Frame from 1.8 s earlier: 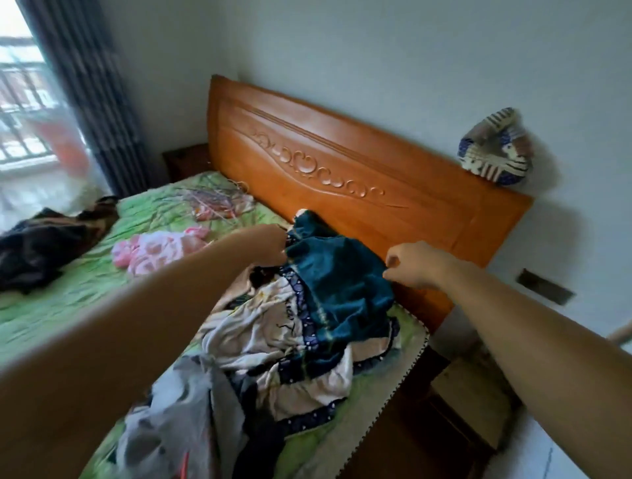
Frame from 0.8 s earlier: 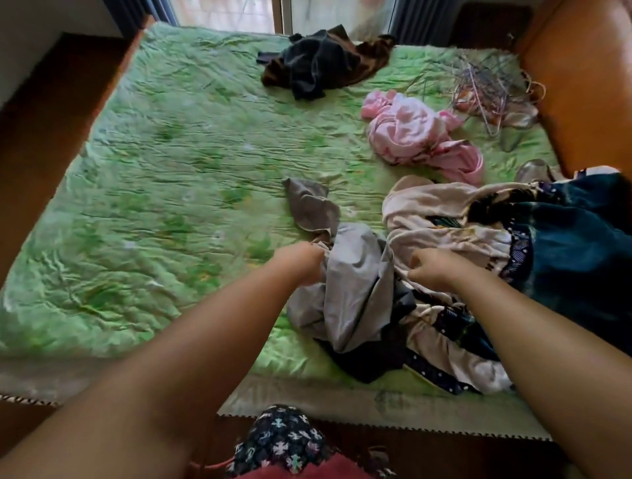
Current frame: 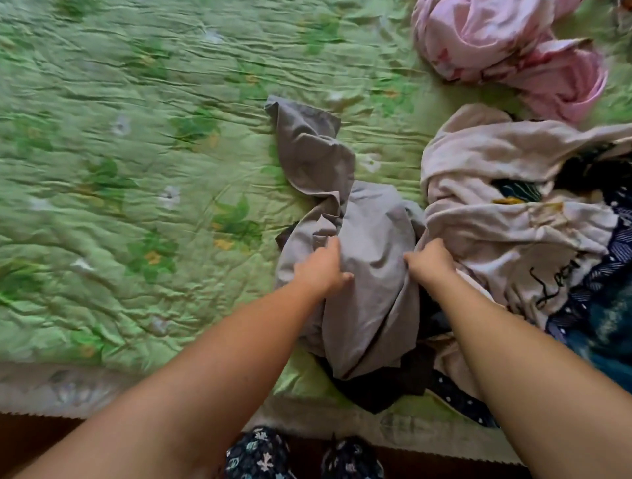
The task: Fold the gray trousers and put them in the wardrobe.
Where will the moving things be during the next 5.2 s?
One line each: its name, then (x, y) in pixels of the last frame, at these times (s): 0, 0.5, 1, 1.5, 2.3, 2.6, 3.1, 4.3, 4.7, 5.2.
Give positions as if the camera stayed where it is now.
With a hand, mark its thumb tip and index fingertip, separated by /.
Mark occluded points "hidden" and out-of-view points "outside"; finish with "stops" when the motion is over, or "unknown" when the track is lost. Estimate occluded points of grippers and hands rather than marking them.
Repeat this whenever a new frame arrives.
left hand: (350, 275)/(334, 249) (315, 242)/(317, 237) unknown
right hand: (407, 257)/(430, 254) (449, 166)/(427, 185) unknown

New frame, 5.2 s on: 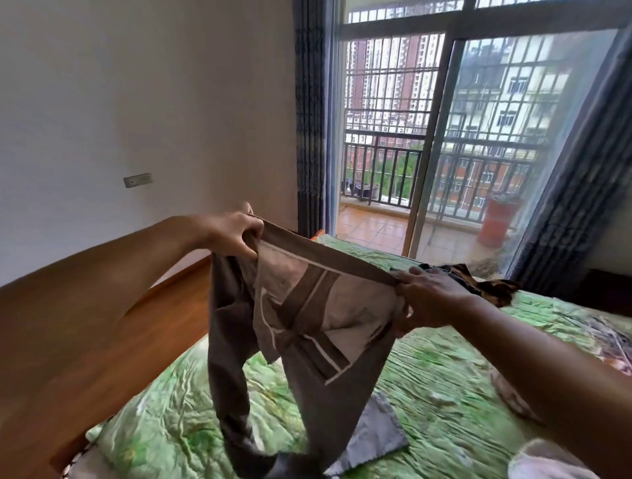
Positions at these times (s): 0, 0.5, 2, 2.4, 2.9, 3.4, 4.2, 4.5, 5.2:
gray trousers: (301, 341) (367, 300) (426, 311) (431, 324) (444, 334) (431, 334) (448, 347) (450, 321) (460, 310)
left hand: (256, 258)/(256, 244) (305, 194)/(300, 206) (376, 192)/(386, 182) (395, 217)/(404, 212) (416, 218)/(444, 221) (456, 251)/(484, 192) (391, 236)/(393, 242) (435, 140)/(420, 189) (408, 167)/(405, 164)
right hand: (393, 331)/(396, 299) (503, 239)/(479, 229) (545, 225)/(491, 207) (545, 226)/(481, 219) (501, 238)/(484, 237) (490, 239)/(461, 222) (519, 240)/(521, 242) (549, 193)/(564, 145) (551, 171)/(570, 135)

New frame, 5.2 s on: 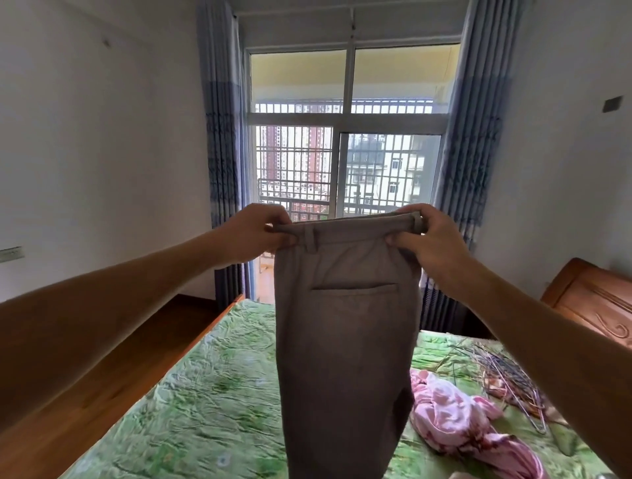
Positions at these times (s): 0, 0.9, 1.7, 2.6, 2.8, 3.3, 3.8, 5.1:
gray trousers: (346, 356) (345, 346) (275, 321) (268, 321) (272, 327) (264, 337) (290, 330) (249, 451)
left hand: (293, 239)/(291, 237) (343, 242)/(346, 223) (266, 169)/(266, 162) (248, 180)/(247, 174) (268, 188)/(265, 179) (211, 214)/(215, 199) (205, 166)/(181, 124) (247, 355)/(256, 349)
right hand: (388, 240)/(393, 216) (377, 218)/(383, 202) (357, 306)/(348, 319) (320, 295)/(328, 265) (307, 259)/(307, 244) (299, 199)/(301, 184) (358, 189)/(354, 156) (308, 362)/(306, 356)

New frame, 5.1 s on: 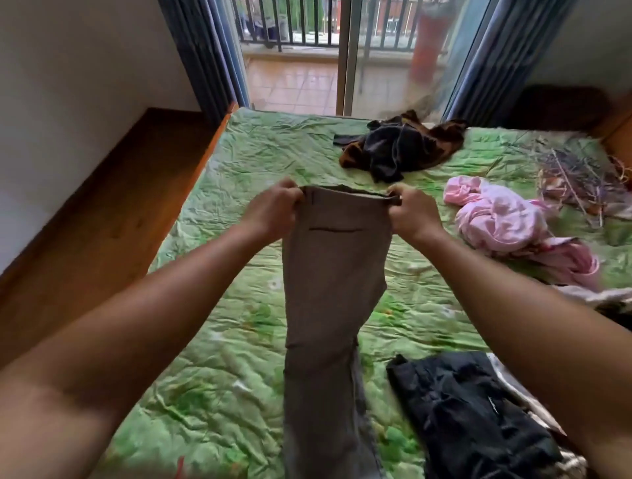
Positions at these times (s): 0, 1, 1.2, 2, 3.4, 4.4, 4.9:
gray trousers: (328, 321) (322, 335) (321, 342) (325, 357) (321, 345) (327, 326) (325, 330)
left hand: (295, 208)/(304, 198) (307, 457)/(291, 441) (305, 467)/(286, 458) outside (294, 458)/(294, 454) (302, 325)/(304, 324) (307, 347)/(308, 343)
right hand: (388, 210)/(381, 199) (349, 447)/(358, 440) (344, 470)/(351, 465) outside (347, 467)/(353, 470) (347, 324)/(348, 327) (345, 357)/(347, 358)

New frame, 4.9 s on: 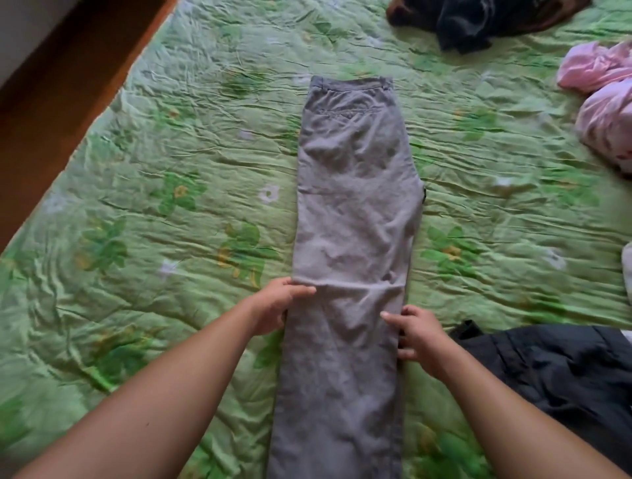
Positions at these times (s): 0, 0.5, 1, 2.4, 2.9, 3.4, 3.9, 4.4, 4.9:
gray trousers: (350, 272) (349, 288) (346, 309) (360, 231) (357, 242) (353, 233) (353, 218) (355, 220) (357, 228)
left hand: (317, 295)/(320, 289) (309, 397)/(315, 391) (291, 442)/(292, 381) (306, 368)/(298, 369) (321, 292)/(309, 276) (311, 242)/(307, 240) (317, 178)/(301, 164) (317, 262)/(319, 250) (316, 322)/(320, 317)
right hand: (379, 317)/(383, 317) (372, 391)/(377, 400) outside/(383, 430) (396, 364)/(391, 358) (392, 297)/(400, 292) (386, 239)/(388, 233) (380, 182)/(387, 175) (382, 292)/(384, 292) (393, 331)/(389, 324)

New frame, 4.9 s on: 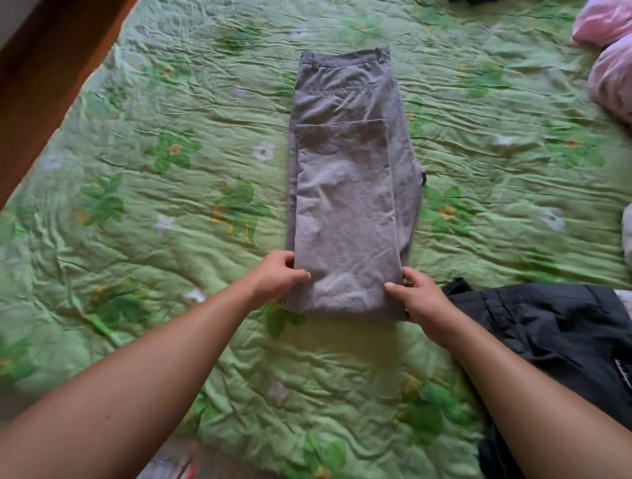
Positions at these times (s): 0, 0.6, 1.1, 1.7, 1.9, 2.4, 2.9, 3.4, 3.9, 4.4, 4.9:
gray trousers: (350, 183) (346, 257) (343, 253) (345, 231) (344, 231) (345, 232) (346, 232) (348, 233) (345, 238) stops
left hand: (307, 275)/(311, 271) (294, 375)/(302, 364) (302, 234)/(299, 228) (315, 169)/(305, 137) (331, 200)/(323, 168) (339, 251)/(335, 218) (340, 250)/(337, 216) (342, 251)/(338, 216) (315, 232)/(302, 203) (311, 187)/(306, 186) (306, 158)/(300, 149)
right hand: (383, 286)/(379, 279) (368, 371)/(367, 370) (370, 243)/(370, 239) (366, 174)/(383, 148) (349, 205)/(364, 177) (363, 250)/(378, 221) (417, 265)/(420, 242) (429, 251)/(428, 237) (386, 233)/(396, 211) (370, 195)/(379, 198) (372, 162)/(375, 164)

